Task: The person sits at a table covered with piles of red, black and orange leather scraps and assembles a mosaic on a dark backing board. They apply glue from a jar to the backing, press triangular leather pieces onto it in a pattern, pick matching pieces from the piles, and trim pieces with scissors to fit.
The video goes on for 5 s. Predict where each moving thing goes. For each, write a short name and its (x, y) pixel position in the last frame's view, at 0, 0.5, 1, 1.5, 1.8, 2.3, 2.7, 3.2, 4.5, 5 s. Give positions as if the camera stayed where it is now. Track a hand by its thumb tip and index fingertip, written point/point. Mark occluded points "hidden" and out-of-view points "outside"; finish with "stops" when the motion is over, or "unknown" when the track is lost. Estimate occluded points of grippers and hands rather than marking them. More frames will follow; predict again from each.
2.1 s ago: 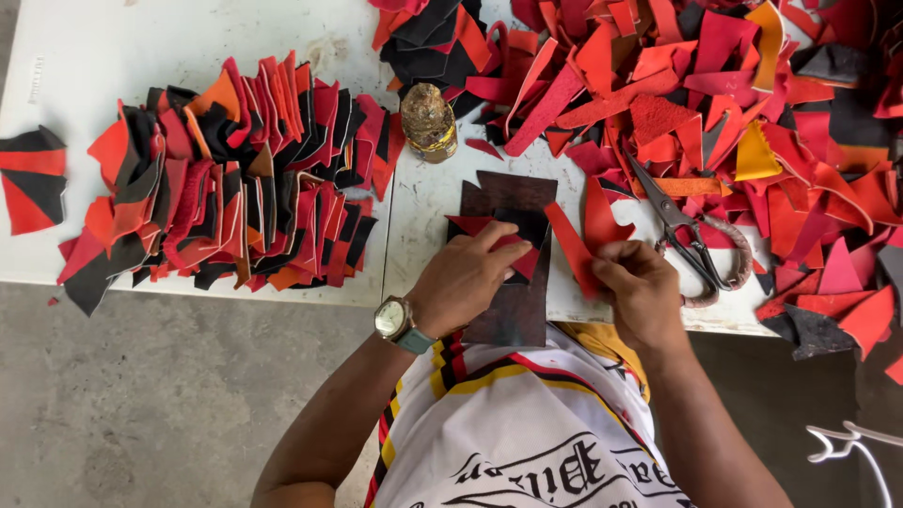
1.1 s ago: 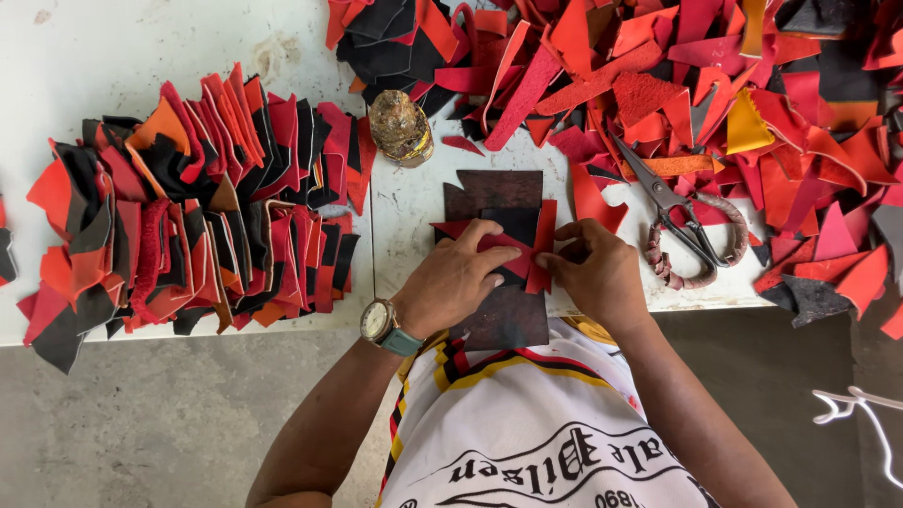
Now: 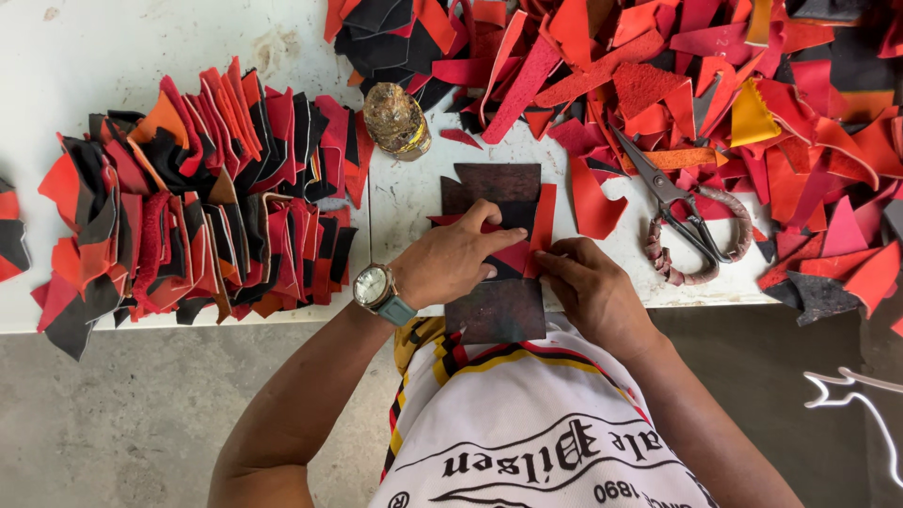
narrow red leather strip: (540, 229) (539, 234) (551, 200) (524, 188) (511, 176) (485, 194) (513, 200) (530, 224) (537, 229) (542, 223)
black leather patch with red stripe: (509, 240) (511, 242) (514, 239) (523, 238) (510, 229) (496, 240) (520, 244) (532, 260) (535, 254) (537, 242)
left hand: (492, 276)/(519, 235) (495, 265)/(519, 227) (516, 223)/(503, 207) (501, 209)/(482, 200) (491, 207)/(479, 189) (490, 231)/(489, 205) (511, 240)/(499, 215) (521, 256)/(510, 236) (516, 274)/(508, 248) (514, 271)/(506, 241)
right hand: (550, 281)/(540, 257) (543, 291)/(539, 270) (587, 226)/(584, 207) (598, 235)/(583, 213) (565, 223)/(569, 210) (549, 242)/(555, 233) (564, 224)/(566, 215) (570, 242)/(574, 222) (565, 239)/(566, 226) (558, 230)/(543, 204)

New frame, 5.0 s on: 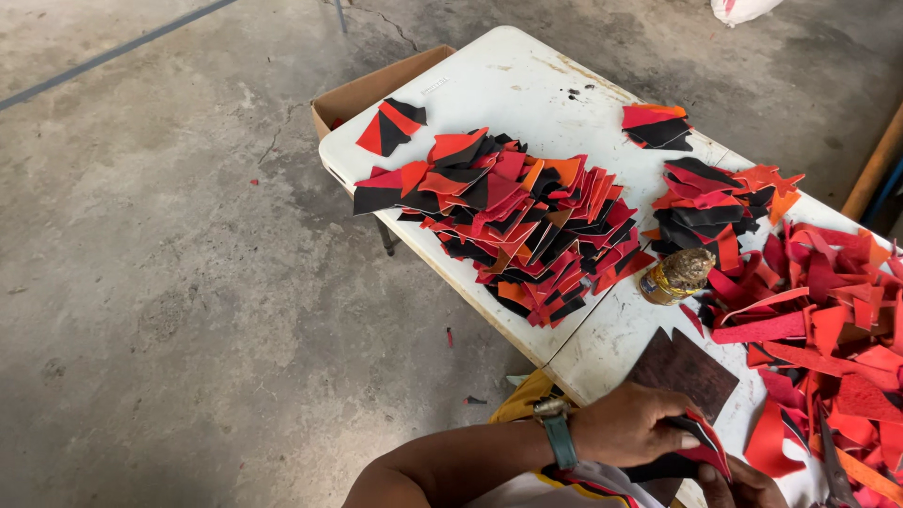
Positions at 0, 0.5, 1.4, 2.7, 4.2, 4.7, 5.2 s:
narrow red leather strip: (710, 440) (473, 158) (397, 71) hidden hidden hidden hidden
black leather patch with red stripe: (693, 450) (442, 177) (386, 95) (460, 173) hidden hidden hidden
small red and black leather patch: hidden hidden hidden hidden (680, 222) (650, 380) (609, 400)
left hand: (697, 445)/(700, 421) (461, 169)/(476, 146) (383, 65)/(379, 48) (458, 193)/(466, 168) (700, 196)/(699, 195) (651, 378)/(662, 365) (609, 461)/(624, 414)
right hand: (697, 462)/(693, 433) (715, 457)/(726, 453) (720, 467)/(731, 466) (720, 473)/(729, 470) (666, 481)/(672, 464) (705, 467)/(716, 450) (650, 301)/(698, 276)

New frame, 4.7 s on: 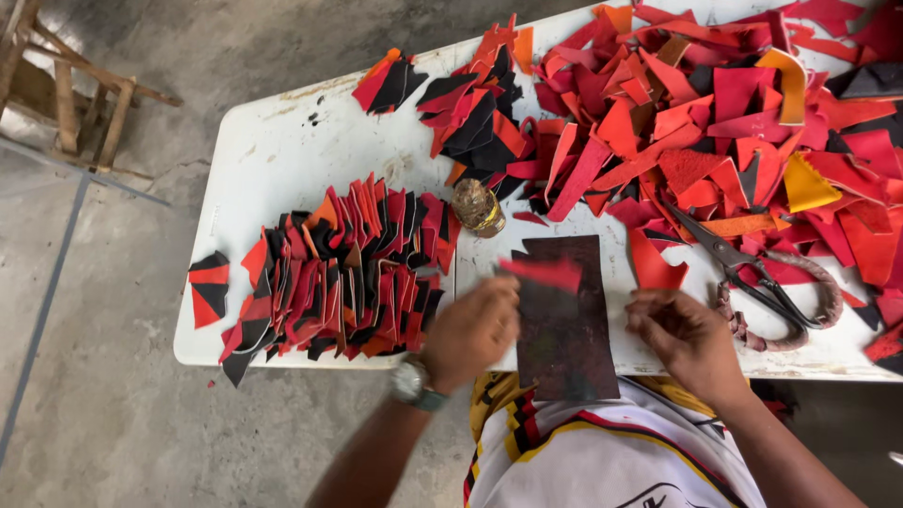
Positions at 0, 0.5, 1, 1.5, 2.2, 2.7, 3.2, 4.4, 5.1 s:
small red and black leather patch: (543, 286) (548, 314) (559, 304) (575, 301) (548, 287) (655, 226) stops
crusty glue jar with yellow label: (478, 209) (481, 206) (544, 170) stops
left hand: (513, 309)/(508, 294) (562, 384)/(548, 330) (548, 325)/(529, 279) (551, 310)/(538, 283) (521, 301)/(513, 293) (634, 234)/(611, 197) outside outside outside
right hand: (628, 319)/(629, 294) (485, 231)/(497, 179) (560, 202)/(594, 141) (649, 337)/(657, 299) (643, 328)/(644, 316) outside outside outside outside

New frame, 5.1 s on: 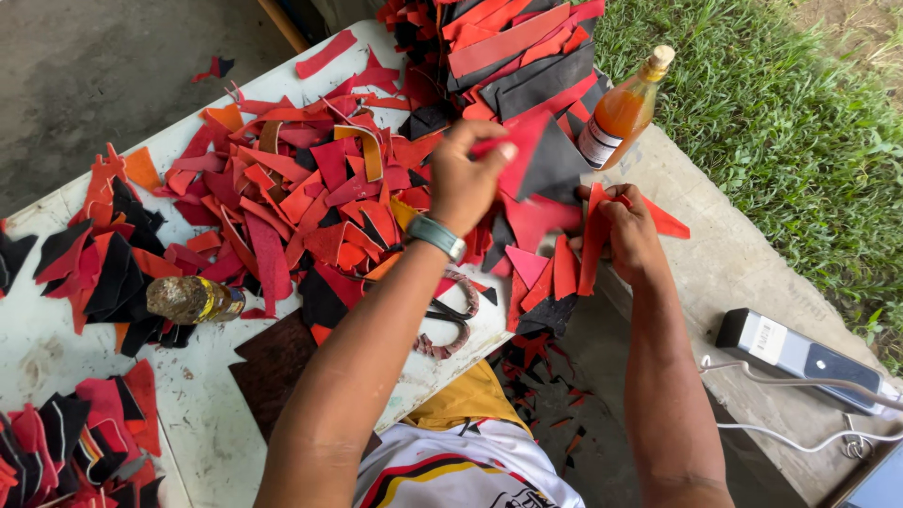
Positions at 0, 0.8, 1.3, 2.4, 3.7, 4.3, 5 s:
large red and dark grey leather patch: (533, 158) (430, 99) (330, 258) (277, 369) (271, 382) (274, 383) (280, 386)
orange-red tapered leather strip: (593, 240) (522, 206) (577, 164) (354, 349) (337, 370) (337, 371) (344, 371)
left hand: (510, 150)/(503, 135) (402, 118)/(388, 113) (312, 259)/(301, 233) (293, 384)/(282, 357) (284, 394)/(277, 364) (286, 398)/(285, 374) (293, 400)/(283, 372)
right hand: (606, 205)/(605, 197) (521, 214)/(510, 191) (574, 147)/(563, 131) (352, 335)/(348, 325) (326, 354)/(331, 337) (327, 353)/(331, 338) (337, 366)/(339, 347)

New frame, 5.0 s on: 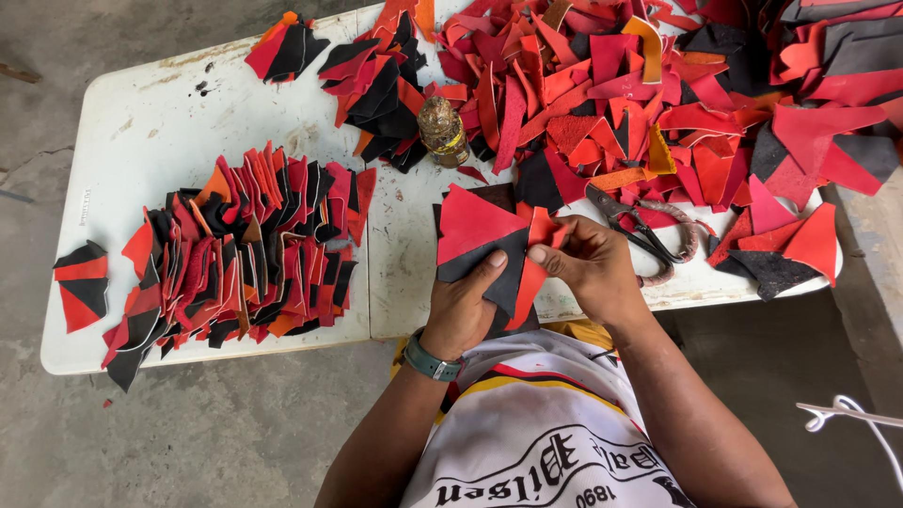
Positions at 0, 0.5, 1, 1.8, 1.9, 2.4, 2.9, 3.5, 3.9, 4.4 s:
large red and dark grey leather patch: (483, 243) (480, 239) (480, 226) (484, 229) (483, 229) (484, 220) (477, 220) (470, 218) (471, 214) (475, 226)
orange-red tapered leather strip: (535, 260) (534, 261) (530, 255) (543, 252) (542, 252) (551, 244) (542, 243) (533, 232) (533, 226) (534, 237)
left hand: (497, 257)/(495, 231) (496, 256)/(497, 238) (512, 241)/(505, 232) (512, 252)/(507, 243) (512, 253)/(506, 244) (518, 263)/(514, 240) (513, 263)/(509, 244) (511, 259)/(504, 242) (513, 270)/(505, 235) (512, 264)/(510, 256)
right hand: (537, 250)/(540, 236) (537, 255)/(542, 247) (531, 253)/(540, 240) (543, 261)/(546, 267) (541, 260)/(543, 266) (556, 278)/(554, 277) (546, 270)/(547, 277) (538, 275)/(530, 264) (535, 275)/(530, 260) (526, 272)/(538, 275)

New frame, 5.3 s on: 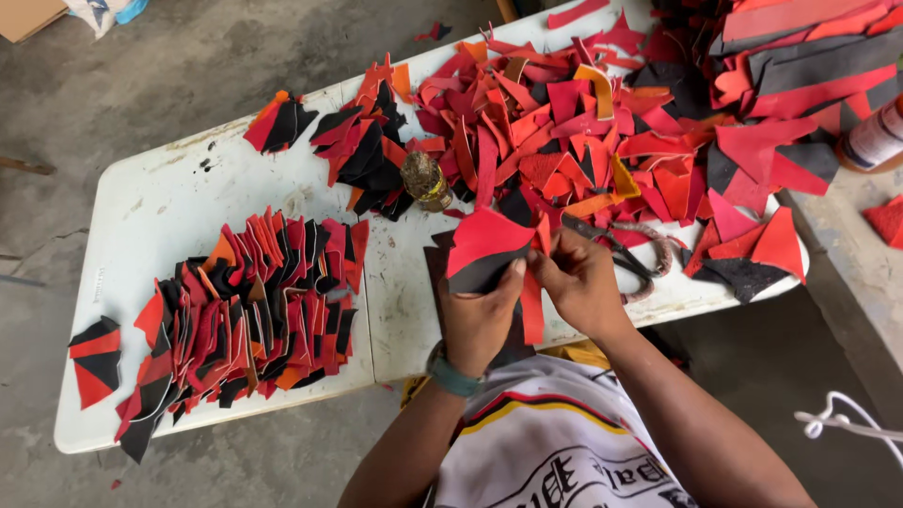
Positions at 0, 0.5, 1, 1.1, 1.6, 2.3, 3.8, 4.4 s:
large red and dark grey leather patch: (488, 251) (507, 315) (520, 320) (518, 319) (507, 320) (488, 295) (545, 310) (539, 321)
orange-red tapered leather strip: (536, 278) (548, 289) (544, 271) (541, 270) (524, 278) (484, 251) (538, 263) (528, 271)
scissors with wrapped handles: (610, 243) (610, 243) (610, 243) (610, 243) (610, 243) (621, 246) (610, 260) (607, 266)
left hand: (525, 262)/(515, 246) (515, 284)/(504, 270) (518, 278)/(512, 270) (517, 278)/(512, 271) (491, 291)/(484, 287) (474, 296)/(465, 269) (529, 302)/(500, 269) (523, 313)/(506, 256)
right hand: (533, 254)/(541, 264) (547, 280)/(540, 278) (539, 261)/(537, 265) (538, 262)/(539, 266) (539, 232)/(531, 244) (649, 275)/(646, 264) (590, 289)/(590, 293) (576, 307)/(592, 296)

